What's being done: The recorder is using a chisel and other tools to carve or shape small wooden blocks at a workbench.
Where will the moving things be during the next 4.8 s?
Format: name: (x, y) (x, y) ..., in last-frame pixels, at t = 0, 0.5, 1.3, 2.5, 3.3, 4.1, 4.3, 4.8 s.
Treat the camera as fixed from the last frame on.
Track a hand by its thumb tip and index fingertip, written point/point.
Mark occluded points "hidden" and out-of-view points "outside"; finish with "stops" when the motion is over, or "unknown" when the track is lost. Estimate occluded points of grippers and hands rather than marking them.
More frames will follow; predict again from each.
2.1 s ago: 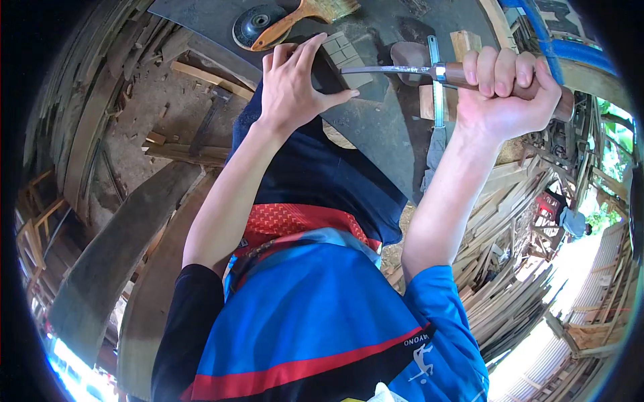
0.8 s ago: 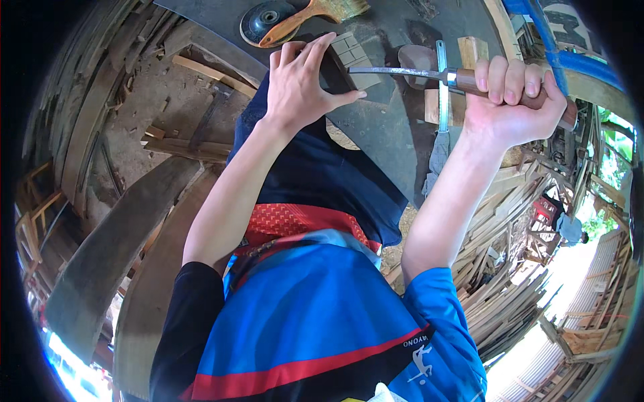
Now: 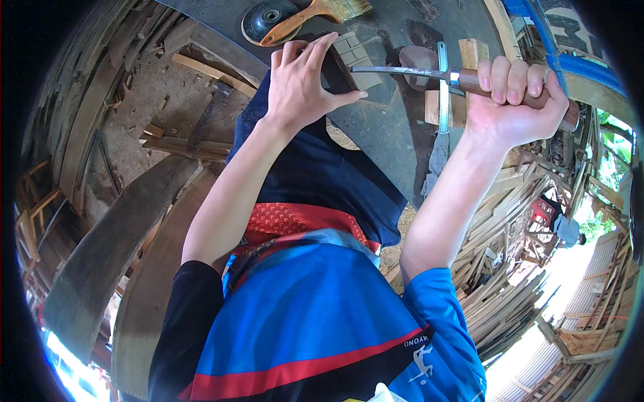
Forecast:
wood-handled chisel: (465, 79) (460, 56) (475, 98) (481, 129) (475, 103) (458, 58) stops
small marked wooden block: (356, 62) (357, 62) (362, 64) (366, 82) (374, 66) stops
left hand: (362, 96)/(339, 33) (360, 94)/(335, 33) (338, 63)/(356, 46) (345, 90)/(361, 57) (361, 72)/(377, 47) stops
right hand: (552, 77)/(534, 97) (531, 27)/(527, 55) (543, 85)/(523, 107) (524, 113)/(515, 137) (509, 77)/(489, 79) (523, 8)/(489, 33) (524, 5)/(487, 28) outside/(484, 18)

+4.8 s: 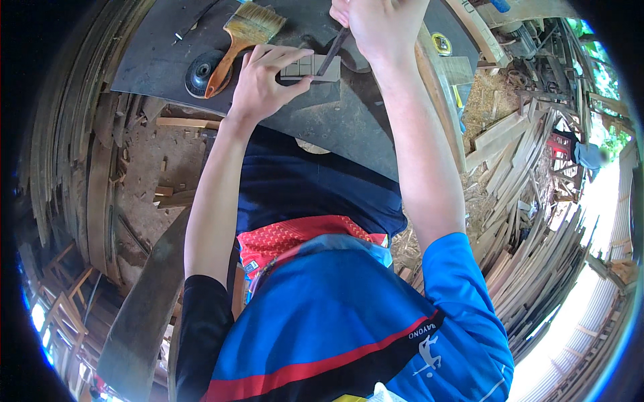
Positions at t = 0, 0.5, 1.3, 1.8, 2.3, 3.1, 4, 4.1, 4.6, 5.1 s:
wood-handled chisel: (347, 26) (339, 27) (336, 29) (344, 30) (342, 21) outside (337, 3) (339, 2) (354, 11) (355, 9)
small marked wooden block: (310, 67) (311, 67) (310, 66) (325, 69) stops
long wooden striking stick: (438, 80) (438, 80) (438, 80) (438, 80) (438, 80) (476, 45) (486, 22) (527, 49) (544, 55) (561, 58)
right hand: outside outside outside outside (401, 47)/(414, 27) (472, 134)/(493, 112) (518, 163)/(546, 127) (532, 164)/(558, 127) (535, 167)/(561, 131) (544, 164)/(562, 129)

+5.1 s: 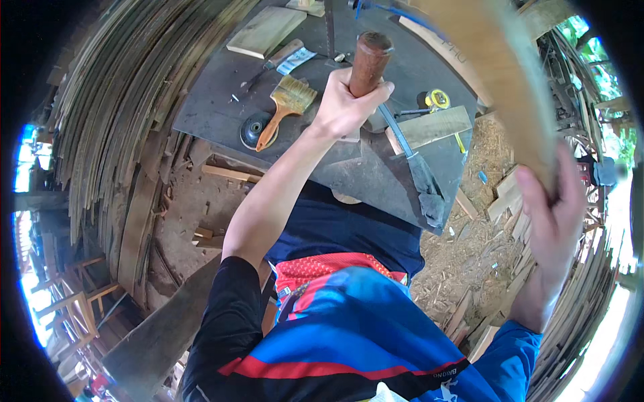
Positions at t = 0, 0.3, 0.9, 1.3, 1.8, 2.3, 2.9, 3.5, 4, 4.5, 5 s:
wood-handled chisel: (363, 80) (333, 71) (331, 86) (264, 115) (275, 115) (314, 138) (312, 141) (311, 138) (273, 106) (274, 108) (281, 119)
long wooden striking stick: (508, 75) (457, 79) (435, 141) (429, 127) (421, 108) (435, 128) stops
left hand: (390, 86)/(372, 96) (370, 70)/(355, 85) (337, 51)/(335, 67) (217, 77)/(245, 101) (307, 115)/(294, 121) (341, 140)/(333, 121) (339, 142)/(336, 117) (342, 143)/(333, 120) (308, 105)/(300, 103) (266, 61)/(272, 91) (276, 91)/(281, 112)
right hand: (512, 168)/(526, 135) (478, 182)/(491, 160) (439, 191)/(450, 188) (438, 170)/(453, 163) (434, 145)/(450, 138) (397, 148)/(407, 133) (350, 143)/(349, 135) (352, 140)/(348, 132) (402, 142)/(413, 127) (415, 142)/(428, 127) (375, 152)/(380, 136)

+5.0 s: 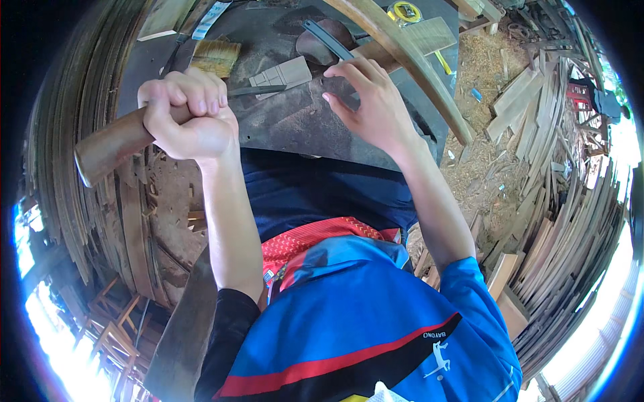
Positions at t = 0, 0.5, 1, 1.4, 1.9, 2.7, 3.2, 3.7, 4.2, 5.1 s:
wood-handled chisel: (191, 104) (190, 117) (156, 123) (242, 30) (246, 45) stops
small marked wooden block: (281, 77) (278, 81) (282, 79) (282, 79) (283, 79) (289, 70) stops
hand saw with wrapped handle: (357, 64) (357, 64) (357, 64) (357, 64) (366, 96) (312, 93) (312, 91) (318, 95) (310, 88) (314, 100)
left hand: (154, 87)/(174, 104) (125, 123)/(160, 117) (123, 94)/(131, 100) (262, 12)/outside (282, 93)/(276, 70) (280, 80)/(271, 70) stops
right hand: (331, 95)/(331, 74) (302, 80)/(293, 65) (367, 99)/(386, 78) (382, 121)/(400, 101) (381, 139)/(383, 126) (328, 126)/(339, 122) (328, 125)/(338, 114) (332, 126)/(342, 121) (326, 122)/(335, 109) (330, 130)/(340, 125)

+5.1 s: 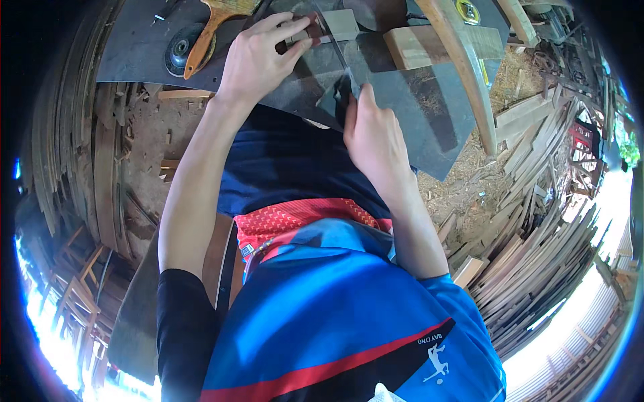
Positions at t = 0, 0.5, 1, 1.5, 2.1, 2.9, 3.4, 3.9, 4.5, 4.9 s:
small marked wooden block: (322, 28) (326, 30) (327, 22) (327, 23) (334, 28) (338, 32) (328, 28) (322, 23) stops
hand saw with wrapped handle: (344, 65) (349, 63) (349, 48) (351, 56) (363, 71) (368, 91) (377, 100) (402, 96) (354, 63) (353, 58)
left hand: (307, 37)/(305, 16) (322, 37)/(307, 14) (319, 29)/(300, 14) (317, 24)/(296, 16) (322, 31)/(304, 14) (323, 37)/(305, 16) (316, 25)/(295, 12) stops
right hand: (350, 102)/(362, 99) (352, 101)/(363, 98) (354, 86)/(365, 87) (355, 93)/(367, 98) (365, 104)/(375, 108) (371, 127)/(380, 128) (378, 131)/(387, 133) (405, 135)/(409, 130) (362, 101)/(371, 104) (360, 95)/(369, 98)

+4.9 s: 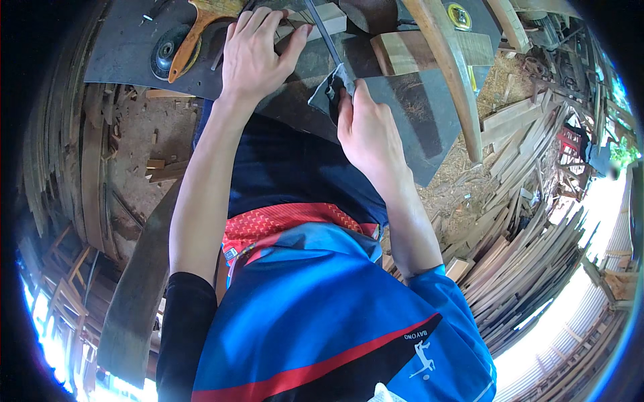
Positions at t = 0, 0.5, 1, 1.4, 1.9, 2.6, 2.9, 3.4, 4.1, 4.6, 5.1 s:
wood-handled chisel: (217, 58) (217, 58) (217, 58) (217, 58) (217, 58) (217, 58) (217, 58) (217, 58) outside (107, 44) outside
small marked wooden block: (311, 24) (313, 32) (312, 33) (312, 31) (312, 27) (311, 23) (308, 25) (307, 39) stops
hand saw with wrapped handle: (337, 61) (342, 65) (343, 67) (338, 68) (340, 65) (333, 46) (392, 145) (414, 116) (377, 122) stops
left hand: (305, 30)/(285, 15) (304, 41)/(294, 18) (304, 44)/(295, 19) (306, 38)/(294, 19) (301, 34)/(284, 17) (307, 32)/(286, 10) (311, 34)/(299, 11) (300, 53)/(292, 23) outside unknown
right hand: (343, 99)/(352, 102) (343, 102)/(352, 104) (347, 105)/(356, 108) (343, 105)/(354, 108) (346, 101)/(356, 107) (339, 90)/(351, 93) (389, 184)/(395, 171) (424, 147)/(428, 145) (402, 140)/(404, 127) (393, 132)/(398, 120) (388, 127)/(397, 115)

